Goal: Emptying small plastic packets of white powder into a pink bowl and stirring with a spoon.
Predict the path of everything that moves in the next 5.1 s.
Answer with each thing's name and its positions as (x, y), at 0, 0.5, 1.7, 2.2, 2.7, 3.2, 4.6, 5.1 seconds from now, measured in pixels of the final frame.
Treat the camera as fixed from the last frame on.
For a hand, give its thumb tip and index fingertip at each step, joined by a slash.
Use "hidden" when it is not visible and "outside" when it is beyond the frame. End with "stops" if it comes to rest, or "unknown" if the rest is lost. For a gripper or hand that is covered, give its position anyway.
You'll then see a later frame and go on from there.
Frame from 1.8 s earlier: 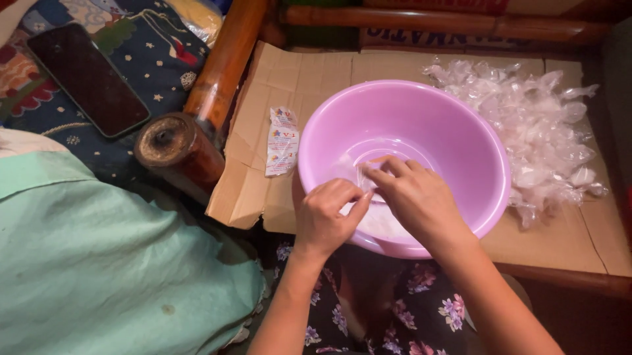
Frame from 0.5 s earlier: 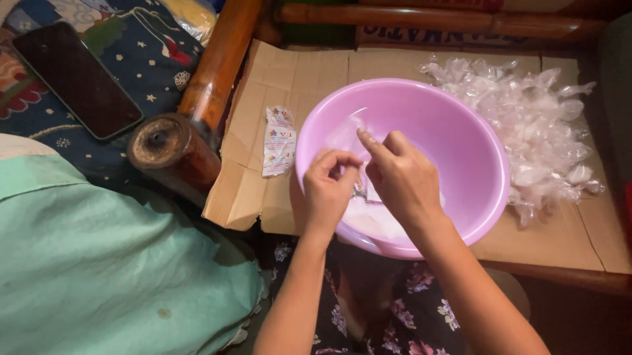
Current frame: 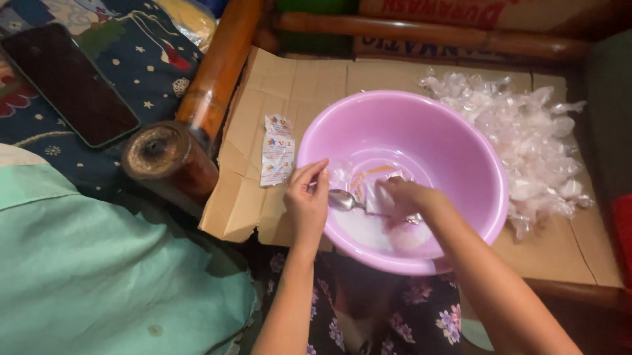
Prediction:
metal spoon: (357, 204) (357, 204) (409, 174) (456, 194) (382, 212) (430, 180) (397, 195) (407, 193)
small clear plastic packet: (338, 177) (333, 180) (375, 180) (345, 180) (343, 184) (367, 180) (356, 177) (380, 163)
stack of empty plastic packets: (381, 196) (397, 163) (456, 181) stops
left hand: (325, 173)/(327, 161) (323, 173)/(316, 162) (377, 165)/(380, 159) (334, 167)/(337, 160) (339, 165)/(340, 161) (366, 158)/(368, 150) (352, 151)/(348, 141) (356, 153)/(344, 134)
right hand: (389, 229)/(373, 181) (402, 178)/(406, 148) (440, 184)/(433, 186) (476, 192)/(471, 198) (398, 217)/(391, 211) (460, 184)/(447, 179) (421, 212)/(414, 197) (397, 166)/(397, 159)

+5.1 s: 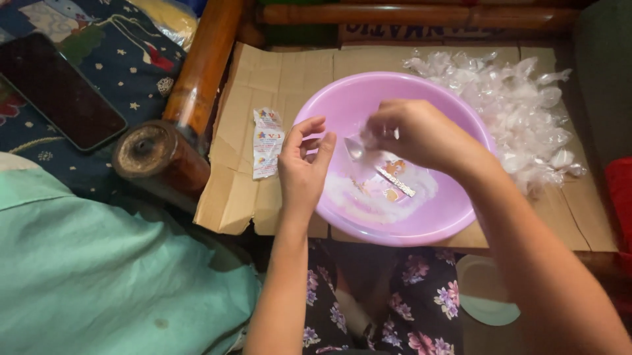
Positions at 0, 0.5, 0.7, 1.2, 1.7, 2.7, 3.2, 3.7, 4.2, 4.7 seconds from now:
metal spoon: (380, 171) (380, 171) (380, 171) (380, 171) (380, 171) (380, 171) (380, 171) (380, 171) (380, 171) (369, 163)
small clear plastic packet: (357, 145) (386, 125) (378, 141) (396, 108) (395, 143) (368, 164) (371, 143) (368, 142) (341, 134) (311, 136)
left hand: (332, 136)/(320, 119) (374, 166)/(370, 152) (387, 174)/(374, 142) (381, 164)/(385, 156) (347, 158)/(339, 135) (367, 147)/(365, 150) (368, 145)/(356, 143) (361, 130)/(358, 117) (335, 133)/(334, 116) (305, 136)/(292, 119)
right hand: (374, 146)/(373, 139) (386, 81)/(399, 75) (372, 106)/(370, 110) (446, 3)/(442, 21) (393, 120)/(405, 111) (371, 150)/(375, 141) (375, 131)/(379, 114) (378, 133)/(380, 114) (389, 173)/(392, 165) (396, 181)/(395, 175)

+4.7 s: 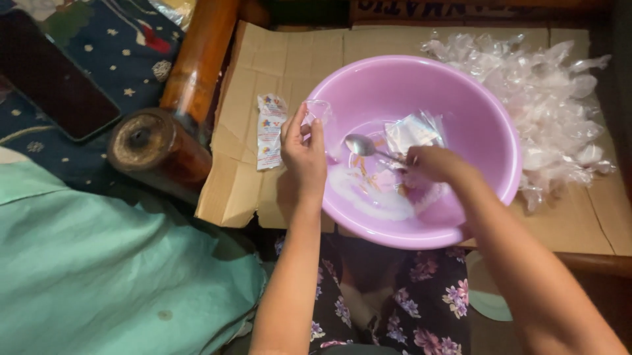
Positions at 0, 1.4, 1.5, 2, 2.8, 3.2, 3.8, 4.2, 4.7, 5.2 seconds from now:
metal spoon: (385, 156) (447, 127) (445, 127) (466, 130) (398, 153) stops
small clear plastic packet: (322, 124) (387, 137) (387, 138) (370, 132) (377, 134) (379, 139) (404, 172) (383, 145) (393, 143) (374, 152)
left hand: (316, 124)/(302, 106) (393, 147)/(392, 123) (393, 148)/(391, 123) (382, 138)/(370, 111) (385, 129)/(380, 107) (406, 167)/(391, 133) (414, 171)/(413, 158) (384, 138)/(383, 131) (390, 154)/(387, 134) (372, 147)/(359, 125)
right hand: (410, 173)/(408, 166) (481, 113)/(498, 119) (482, 112)/(501, 119) (504, 122)/(520, 125) (395, 166)/(406, 95) (386, 128)/(397, 118) (408, 161)/(403, 146) (385, 162)/(392, 154) (399, 146)/(399, 146) (373, 165)/(381, 153)

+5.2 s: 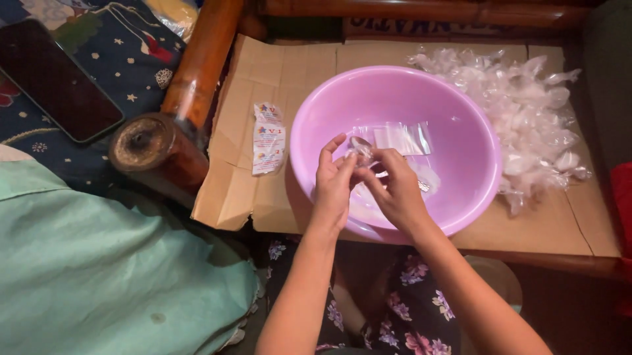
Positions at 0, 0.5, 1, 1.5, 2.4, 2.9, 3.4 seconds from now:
pink plastic bowl: (396, 154) (396, 154) (392, 154) (392, 153) (386, 154) (383, 161) (384, 180)
small clear plastic packet: (362, 161) (373, 158) (400, 167) (575, 74) stops
left hand: (355, 153)/(344, 133) (380, 174)/(374, 148) (363, 188)/(361, 173) (364, 186)/(362, 176) (379, 215)/(367, 194) (356, 230)/(354, 223) (324, 227)/(331, 229)
right hand: (356, 169)/(364, 158) (388, 151)/(388, 148) (434, 155)/(423, 141) (472, 134)/(466, 122) (434, 170)/(432, 169) (564, 109)/(566, 103) (560, 82)/(559, 92)

